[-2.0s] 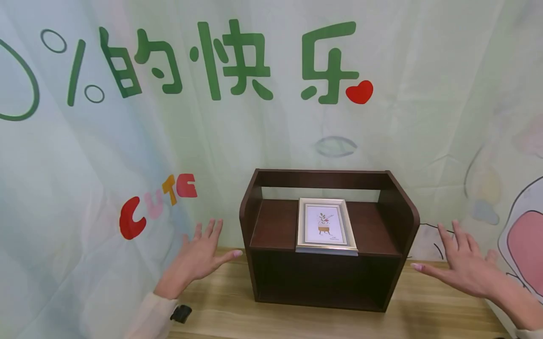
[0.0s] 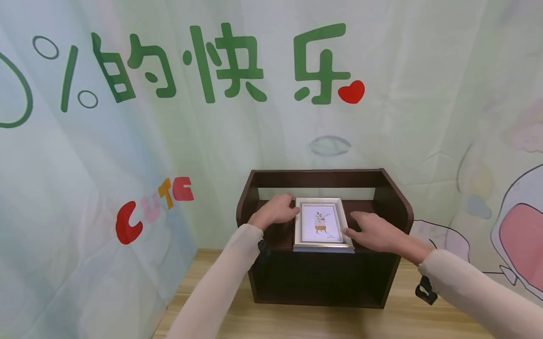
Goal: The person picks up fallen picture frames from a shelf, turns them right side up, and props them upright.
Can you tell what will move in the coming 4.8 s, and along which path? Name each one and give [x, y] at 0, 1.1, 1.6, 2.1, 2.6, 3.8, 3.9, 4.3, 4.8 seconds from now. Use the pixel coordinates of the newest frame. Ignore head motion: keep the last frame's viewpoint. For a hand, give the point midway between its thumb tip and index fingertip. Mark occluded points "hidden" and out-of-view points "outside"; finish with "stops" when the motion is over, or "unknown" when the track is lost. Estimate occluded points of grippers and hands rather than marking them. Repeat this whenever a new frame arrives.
silver picture frame with plant print: [322, 224] [321, 224] [321, 218] [319, 209] [319, 199] stops
left hand: [287, 203] [286, 210] [287, 204] [284, 186] [282, 176] [282, 194] [282, 198] [282, 201] [283, 196]
right hand: [335, 223] [332, 227] [332, 219] [331, 211] [333, 206] [332, 198] [333, 197] [332, 197] [331, 208]

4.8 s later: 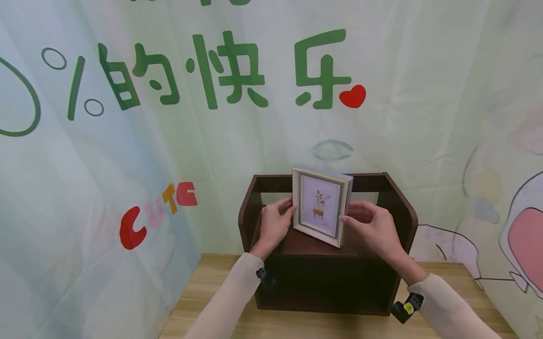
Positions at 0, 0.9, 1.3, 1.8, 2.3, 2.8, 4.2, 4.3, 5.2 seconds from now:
silver picture frame with plant print: [321, 206] [314, 208] [313, 209] [313, 209] [314, 209] [314, 209] [325, 210] [330, 212] [339, 213]
left hand: [286, 200] [296, 195] [297, 194] [291, 175] [306, 190] [305, 191] [326, 190] [333, 190] [354, 195]
right hand: [333, 212] [308, 222] [305, 223] [305, 223] [309, 221] [316, 209] [330, 219] [334, 220] [342, 226]

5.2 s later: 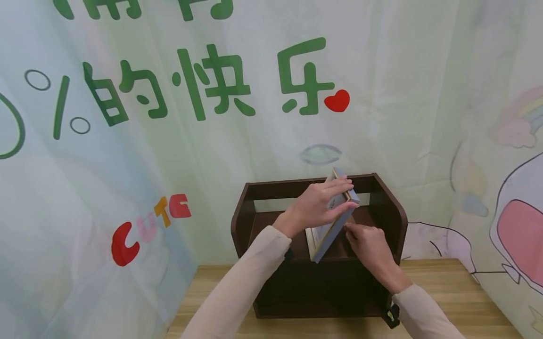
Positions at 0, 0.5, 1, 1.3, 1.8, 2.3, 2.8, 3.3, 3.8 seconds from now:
silver picture frame with plant print: [330, 216] [329, 215] [330, 215] [330, 214] [329, 214] [328, 214] [326, 212] [323, 209] [321, 208]
left hand: [342, 198] [341, 193] [309, 181] [306, 190] [305, 198] [297, 200] [290, 207] [286, 215] [284, 214]
right hand: [334, 228] [335, 224] [341, 214] [337, 209] [338, 205] [343, 197] [346, 182] [336, 176] [334, 175]

